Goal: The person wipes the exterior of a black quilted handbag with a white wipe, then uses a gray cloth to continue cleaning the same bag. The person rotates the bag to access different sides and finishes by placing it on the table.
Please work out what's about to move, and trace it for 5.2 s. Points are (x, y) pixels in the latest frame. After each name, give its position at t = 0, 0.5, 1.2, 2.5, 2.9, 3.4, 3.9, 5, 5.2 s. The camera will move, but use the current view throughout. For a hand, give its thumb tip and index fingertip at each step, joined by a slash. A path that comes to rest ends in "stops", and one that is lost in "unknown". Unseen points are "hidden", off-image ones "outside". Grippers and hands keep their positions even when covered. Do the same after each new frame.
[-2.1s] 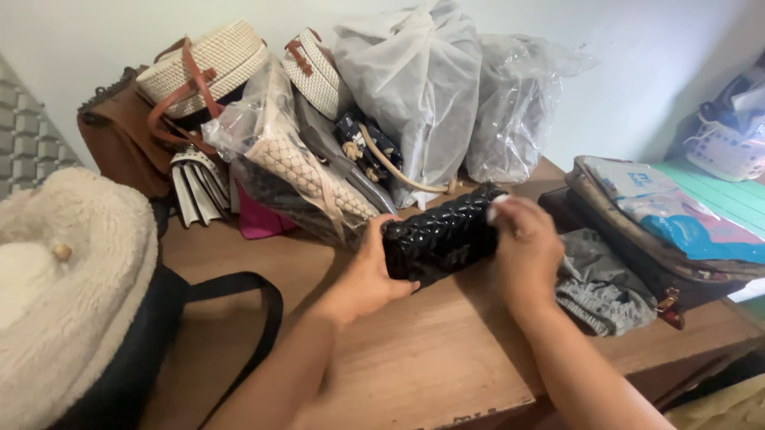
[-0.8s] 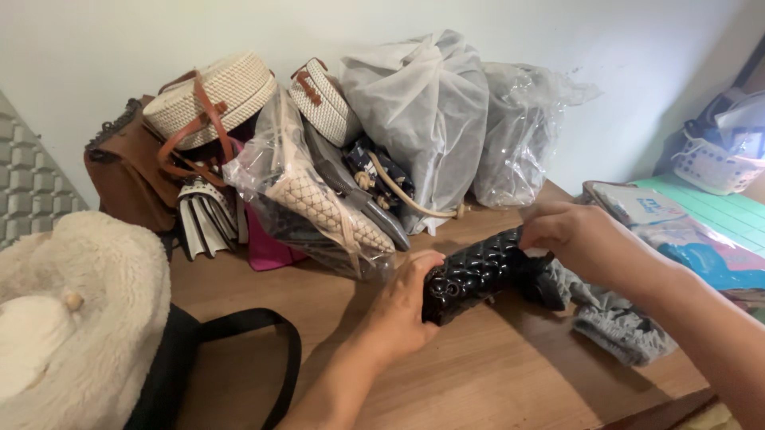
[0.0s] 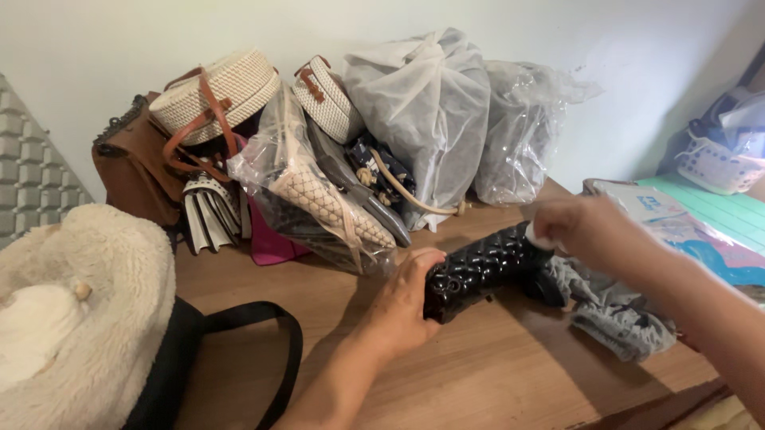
black quilted handbag: (483, 270) (480, 275) (478, 281) (478, 265) (473, 262) (465, 271) (444, 274) (449, 278) (457, 274)
white wipe: (538, 236) (519, 246) (508, 256) hidden (648, 218) stops
gray cloth: (612, 314) (612, 314) (612, 314) (612, 314) (647, 322) (576, 276) (543, 267) (555, 257) (563, 250)
left hand: (436, 317)/(440, 256) (439, 319)/(440, 259) (440, 321)/(443, 260) (446, 316)/(428, 244) (443, 316)/(423, 243) stops
right hand: (543, 233)/(542, 243) (525, 236)/(535, 249) (510, 247)/(494, 242) (663, 210)/(648, 190) (546, 284)/(566, 272) (496, 235)/(478, 214) (463, 259)/(452, 242) (455, 249)/(450, 232) (464, 248)/(452, 233)

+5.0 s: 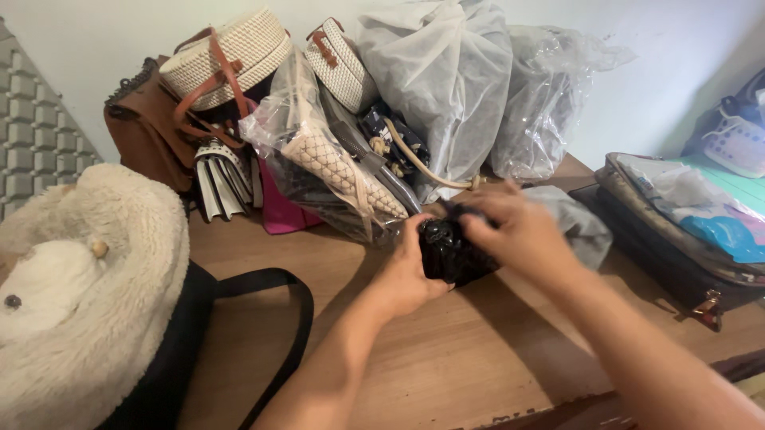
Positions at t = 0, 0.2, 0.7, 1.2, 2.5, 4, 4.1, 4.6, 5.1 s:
black quilted handbag: (460, 248) (468, 244) (461, 247) (474, 241) (483, 237) (476, 234) (477, 233) (484, 233) (477, 229)
gray cloth: (574, 225) (581, 219) (547, 207) (591, 212) (558, 256) (586, 248) (587, 249) (641, 258) (595, 267)
right hand: (468, 217)/(463, 201) (477, 216)/(465, 201) (452, 228)/(444, 217) (493, 195)/(494, 186) (552, 199)/(543, 188) (504, 242)/(499, 228) (505, 245)/(500, 231) (551, 205)/(551, 187) (498, 226)/(499, 211)

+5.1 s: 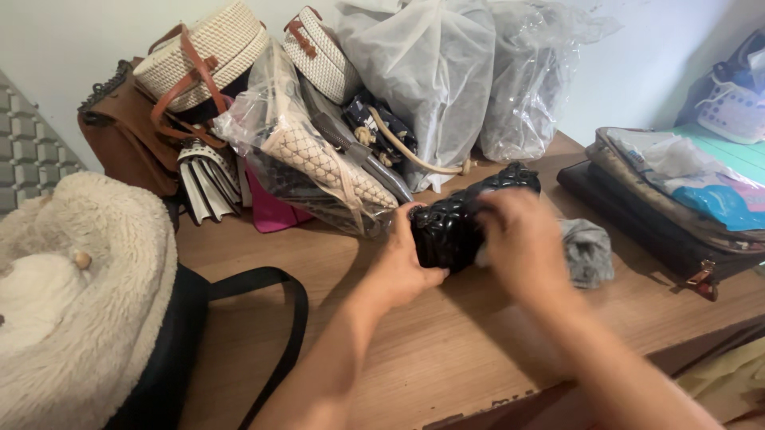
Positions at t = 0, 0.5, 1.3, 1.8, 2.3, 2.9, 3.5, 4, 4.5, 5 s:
black quilted handbag: (466, 219) (478, 206) (469, 198) (467, 197) (465, 203) (468, 216) (468, 217) (465, 223) stops
gray cloth: (580, 251) (546, 255) (547, 249) (538, 252) (533, 255) (620, 253) (584, 236) (592, 241) (607, 238) (603, 238)
left hand: (446, 273)/(418, 203) (443, 272)/(420, 203) (443, 261)/(409, 201) (438, 262)/(400, 196) (438, 263)/(406, 197) (447, 264)/(409, 195) (445, 267)/(418, 198) (446, 268)/(419, 202) stops
right hand: (486, 214)/(486, 199) (443, 255)/(440, 242) (448, 241)/(440, 229) (434, 238)/(425, 228) (438, 244)/(426, 232) (542, 211)/(537, 196) (504, 229)/(496, 214) (506, 223)/(499, 209) (530, 210)/(525, 196) (517, 207)/(511, 194)

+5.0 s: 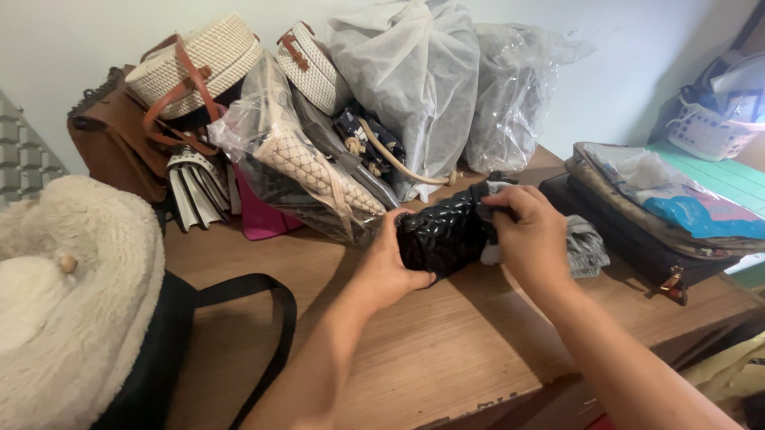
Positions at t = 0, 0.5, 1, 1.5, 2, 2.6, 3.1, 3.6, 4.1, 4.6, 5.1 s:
gray cloth: (581, 245) (535, 240) (593, 247) (594, 248) (589, 250) (584, 248) (574, 247) (575, 245) (571, 245) (576, 245) (529, 238)
left hand: (433, 275)/(410, 212) (433, 280)/(411, 212) (434, 274)/(410, 215) (433, 272)/(411, 215) (432, 270)/(410, 215) (430, 269)/(407, 214) (427, 268)/(403, 214) (427, 268)/(401, 213) (426, 267)/(403, 213) (430, 257)/(397, 205) (427, 251)/(392, 201)
right hand: (500, 214)/(495, 202) (552, 211)/(563, 203) (517, 216)/(525, 199) (516, 214)/(523, 199) (514, 215)/(519, 201) (509, 228)/(515, 216) (499, 233)/(506, 219) (497, 230)/(505, 215) (495, 234)/(502, 221) (494, 229)/(497, 213) (553, 210)/(561, 195)

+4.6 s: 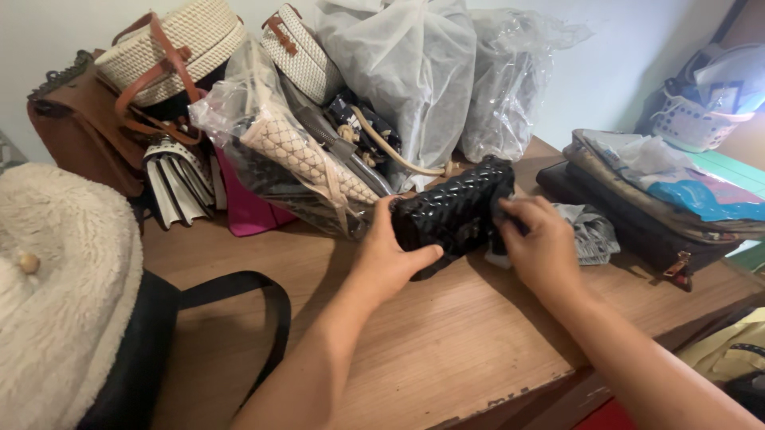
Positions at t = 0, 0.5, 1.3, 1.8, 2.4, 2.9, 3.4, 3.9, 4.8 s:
gray cloth: (586, 233) (533, 228) (599, 235) (583, 231) (545, 227) (556, 226) (549, 223) (549, 224) (545, 230)
right hand: (500, 219)/(502, 202) (558, 199)/(565, 184) (530, 219)/(530, 209) (498, 227)/(501, 197) (468, 259)/(447, 242) (486, 244)/(463, 231) (479, 252)/(457, 240) (474, 253)/(455, 241) (468, 256)/(447, 242)

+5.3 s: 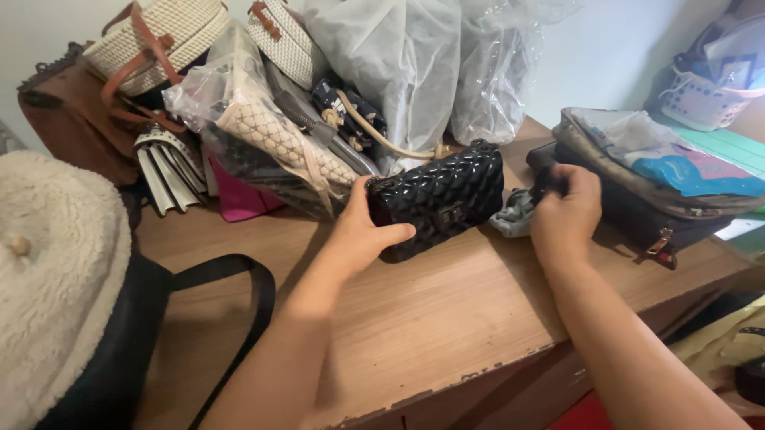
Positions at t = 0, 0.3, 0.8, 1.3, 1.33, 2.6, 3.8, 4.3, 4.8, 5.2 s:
black quilted handbag: (438, 199) (435, 199) (421, 196) (425, 197) (426, 198) (429, 192) (430, 187) (432, 191) stops
gray cloth: (520, 210) (521, 208) (533, 212) (529, 213) (532, 213) (561, 219) (510, 235) (497, 238) (567, 219) (512, 225)
left hand: (410, 231)/(381, 180) (409, 227)/(383, 183) (410, 232)/(385, 180) (411, 235)/(387, 181) (411, 235)/(387, 181) (413, 208)/(377, 179) (412, 210)/(365, 178) (412, 216)/(375, 184) (407, 215)/(372, 180) (406, 221)/(378, 184)
right hand: (556, 184)/(556, 172) (553, 175)/(557, 171) (456, 215)/(437, 208) (459, 223)/(438, 214) (465, 217)/(446, 208) (496, 203)/(490, 191) (433, 250)/(421, 232) (426, 269)/(403, 257) (504, 232)/(482, 219) (443, 255)/(423, 240)

